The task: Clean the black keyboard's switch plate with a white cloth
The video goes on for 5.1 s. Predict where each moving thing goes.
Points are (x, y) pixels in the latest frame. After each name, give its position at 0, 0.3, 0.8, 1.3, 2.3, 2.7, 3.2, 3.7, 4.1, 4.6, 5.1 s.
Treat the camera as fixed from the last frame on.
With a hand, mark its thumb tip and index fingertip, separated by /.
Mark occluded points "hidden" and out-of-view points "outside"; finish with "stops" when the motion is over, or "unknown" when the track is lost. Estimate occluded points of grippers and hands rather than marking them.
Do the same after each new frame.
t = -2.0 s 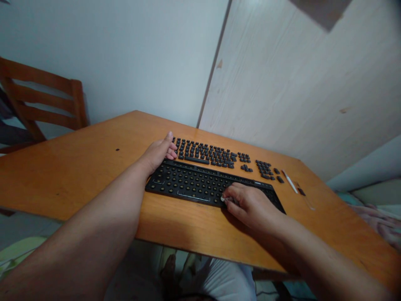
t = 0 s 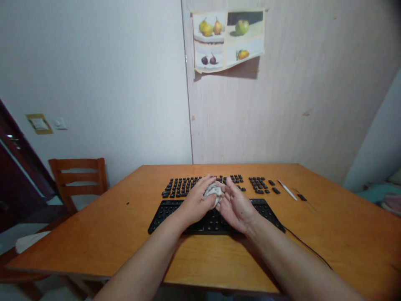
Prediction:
white cloth: (214, 193) (211, 187) (219, 187) (216, 194) (223, 202) (213, 186) (198, 176) (208, 176) (219, 186) (224, 196) (227, 201)
left hand: (217, 197)/(218, 180) (215, 180)/(212, 175) (227, 184)/(225, 176) (228, 189)/(221, 181) (225, 181)/(226, 182) (210, 171)/(213, 173) (190, 156)/(194, 160) (217, 165)/(212, 167) (226, 190)/(223, 191) (227, 199)/(227, 200) (229, 204)/(229, 205)
right hand: (227, 179)/(212, 183) (218, 188)/(216, 178) (220, 187)/(224, 184) (225, 181)/(225, 185) (228, 181)/(224, 182) (216, 194)/(218, 191) (221, 191)/(216, 188) (254, 170)/(251, 172) (258, 191)/(262, 197) (255, 202)/(264, 206) (258, 203)/(264, 204)

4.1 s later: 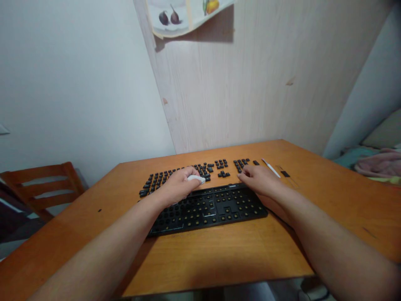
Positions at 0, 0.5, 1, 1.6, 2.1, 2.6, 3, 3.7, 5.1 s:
white cloth: (196, 178) (205, 187) (209, 192) (210, 194) (212, 199) (214, 203) (216, 210) (216, 200) (228, 200)
left hand: (203, 182)/(200, 183) (208, 190)/(208, 191) (210, 195)/(212, 196) (210, 195)/(211, 196) (213, 200)/(211, 202) (215, 204)/(213, 206) (217, 212)/(216, 215) (218, 202)/(218, 203) (230, 202)/(228, 202)
right hand: (241, 176)/(245, 182) (239, 187)/(248, 190) stops

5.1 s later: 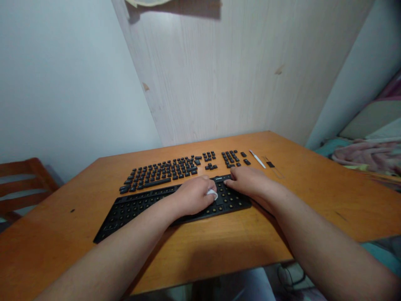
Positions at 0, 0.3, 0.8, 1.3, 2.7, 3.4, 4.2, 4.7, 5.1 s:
white cloth: (212, 193) (218, 193) (212, 197) (199, 194) (202, 196) (193, 182) (187, 198) (198, 186) (196, 185)
left hand: (214, 195)/(213, 195) (220, 195)/(220, 196) (214, 200)/(215, 200) (201, 197)/(201, 197) (203, 200)/(202, 200) (202, 181)/(201, 184) (200, 180)/(198, 183) (203, 190)/(205, 187) (201, 187)/(201, 194)
right hand: (226, 182)/(232, 180) (226, 181)/(233, 180) (226, 182)/(233, 180) (227, 181)/(233, 181) (227, 182)/(235, 182) (221, 177)/(227, 180) (206, 186)/(206, 191) (206, 180)/(210, 187) (207, 182)/(202, 176)

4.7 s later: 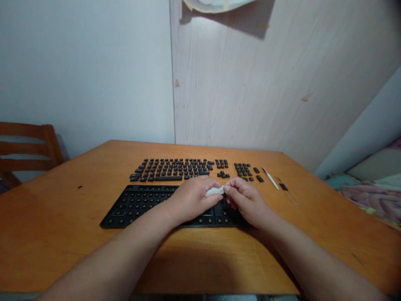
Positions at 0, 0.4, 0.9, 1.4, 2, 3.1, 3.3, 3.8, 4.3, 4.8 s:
white cloth: (215, 191) (214, 189) (215, 192) (216, 189) (212, 191) (209, 188) (211, 189) (211, 192) (180, 186) (185, 191)
left hand: (222, 197)/(222, 194) (221, 193)/(217, 200) (225, 199)/(220, 199) (223, 193)/(223, 198) (225, 195)/(219, 197) (221, 193)/(217, 190) (219, 194)/(220, 192) (216, 195)/(217, 194) (185, 192)/(182, 192) (188, 196)/(188, 195)
right hand: (225, 187)/(227, 195) (227, 190)/(222, 182) (226, 191)/(227, 200) (228, 184)/(227, 197) (225, 190)/(228, 201) (223, 193)/(224, 202) (224, 189)/(225, 202) (222, 192)/(224, 202) (220, 193)/(228, 203) (219, 194)/(223, 203)

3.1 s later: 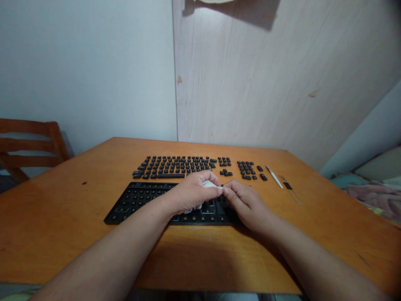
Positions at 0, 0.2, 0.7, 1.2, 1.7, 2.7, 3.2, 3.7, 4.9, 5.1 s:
white cloth: (211, 186) (213, 187) (214, 190) (182, 184) (187, 189) (206, 195) (207, 196) (206, 196) (197, 195) (196, 193)
left hand: (223, 191)/(219, 188) (221, 192)/(222, 190) (219, 193)/(219, 192) (187, 190)/(184, 189) (190, 193)/(190, 193) (203, 196)/(202, 199) (202, 197)/(207, 200) (202, 196)/(205, 201) (196, 194)/(195, 198) (194, 195)/(193, 199)
right hand: (226, 191)/(226, 200) (226, 187)/(228, 200) (225, 190)/(226, 200) (222, 191)/(230, 201) (221, 192)/(225, 201) (220, 195)/(218, 195) stops

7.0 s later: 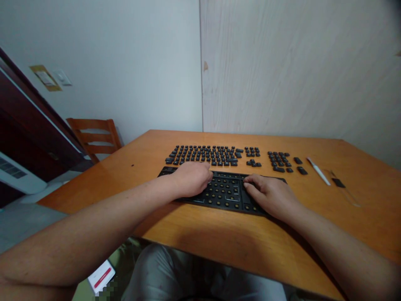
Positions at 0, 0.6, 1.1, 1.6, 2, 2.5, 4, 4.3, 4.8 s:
white cloth: hidden hidden (200, 177) (197, 177) (198, 179) (194, 177) (188, 178) (187, 178) (184, 175)
left hand: (209, 181)/(206, 184) (206, 180)/(203, 183) (199, 180)/(200, 183) (197, 181)/(196, 184) (195, 180)/(195, 183) (192, 180)/(193, 182) (186, 179)/(187, 182) (185, 179)/(186, 182) (183, 179)/(183, 181)

